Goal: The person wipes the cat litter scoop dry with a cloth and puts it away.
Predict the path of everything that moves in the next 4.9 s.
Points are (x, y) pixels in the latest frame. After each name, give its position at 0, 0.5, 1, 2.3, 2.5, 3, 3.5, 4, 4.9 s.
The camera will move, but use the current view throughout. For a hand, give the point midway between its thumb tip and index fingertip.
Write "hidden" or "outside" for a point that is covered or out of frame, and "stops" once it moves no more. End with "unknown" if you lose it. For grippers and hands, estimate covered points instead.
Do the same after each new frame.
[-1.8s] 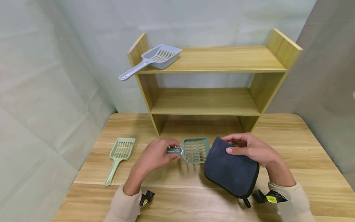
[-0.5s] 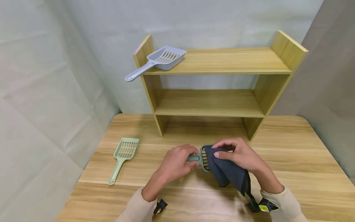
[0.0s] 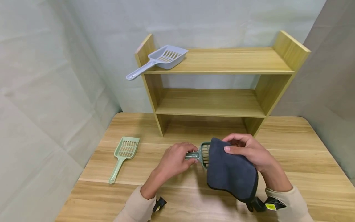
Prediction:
dark green litter scoop: (204, 155) (202, 152) (202, 156) (203, 156) (201, 157) (199, 150) (190, 141) (194, 143) (199, 143)
dark navy cloth: (231, 171) (224, 165) (221, 169) (223, 169) (222, 170) (223, 164) (231, 151) (232, 149) (231, 153)
left hand: (192, 158) (189, 156) (192, 159) (191, 159) (192, 160) (185, 153) (175, 146) (178, 148) (183, 147)
right hand: (216, 146) (217, 143) (208, 148) (208, 149) (206, 150) (216, 143) (229, 133) (228, 132) (226, 131)

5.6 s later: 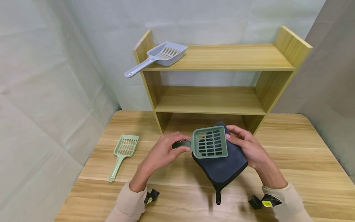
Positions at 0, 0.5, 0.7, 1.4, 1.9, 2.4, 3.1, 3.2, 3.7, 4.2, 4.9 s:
dark green litter scoop: (201, 143) (198, 143) (200, 143) (200, 142) (199, 142) (197, 141) (198, 141) (198, 141) (196, 141) (198, 149) (202, 160)
dark navy cloth: (224, 160) (229, 159) (229, 160) (229, 159) (225, 163) (228, 160) (220, 164) (222, 163) (232, 154) (231, 152) (231, 162)
left hand: (185, 147) (182, 146) (184, 147) (184, 146) (184, 145) (183, 145) (183, 145) (183, 145) (181, 145) (182, 150) (186, 160)
right hand: (217, 134) (222, 133) (220, 133) (221, 133) (217, 136) (220, 135) (214, 138) (216, 136) (227, 131) (223, 131) (212, 143)

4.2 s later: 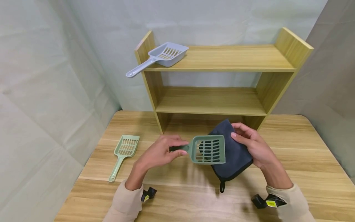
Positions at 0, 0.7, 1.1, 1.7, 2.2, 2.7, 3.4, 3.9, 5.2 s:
dark green litter scoop: (199, 149) (203, 161) (201, 162) (202, 165) (201, 165) (200, 165) (196, 161) (190, 150) (190, 129)
dark navy cloth: (232, 152) (232, 162) (232, 164) (235, 167) (234, 166) (233, 166) (231, 163) (225, 159) (208, 161)
left hand: (183, 150) (186, 161) (186, 161) (186, 163) (186, 163) (185, 164) (180, 160) (174, 150) (174, 136)
right hand: (223, 132) (213, 143) (215, 145) (215, 146) (214, 147) (214, 146) (216, 143) (220, 141) (212, 144)

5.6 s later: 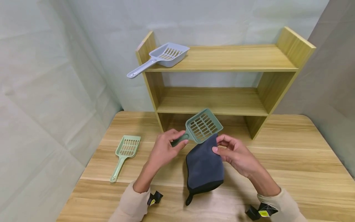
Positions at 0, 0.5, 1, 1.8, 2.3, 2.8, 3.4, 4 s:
dark green litter scoop: (196, 130) (191, 130) (192, 129) (190, 130) (193, 131) (191, 130) (185, 127) (180, 125)
dark navy cloth: (205, 165) (204, 159) (202, 160) (204, 157) (198, 172) (203, 176) (215, 163) (226, 155)
left hand: (181, 137) (175, 136) (177, 136) (175, 136) (178, 137) (176, 137) (168, 135) (164, 134)
right hand: (208, 148) (210, 142) (208, 144) (211, 140) (200, 153) (199, 157) (214, 146) (226, 138)

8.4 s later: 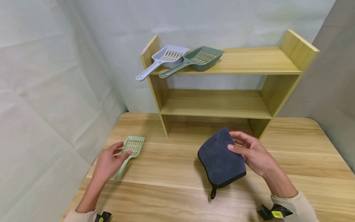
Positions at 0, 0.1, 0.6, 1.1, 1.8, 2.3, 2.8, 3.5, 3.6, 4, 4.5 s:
dark navy cloth: (221, 158) (221, 158) (222, 159) (222, 160) (226, 163) (228, 163) (231, 164) (247, 172) (247, 171) (238, 167) (231, 169)
light green litter scoop: (131, 152) (131, 152) (130, 153) (133, 153) (160, 148) (185, 140) (202, 140) (203, 149) (204, 151) (209, 153) (211, 157)
left hand: (121, 147) (120, 150) (117, 159) (118, 164) (144, 155) (169, 145) (188, 144) (188, 150) (190, 152) (196, 155) (203, 158)
right hand: (222, 142) (221, 142) (222, 143) (221, 144) (221, 145) (222, 144) (225, 145) (236, 148) (235, 147) (224, 146) (214, 151)

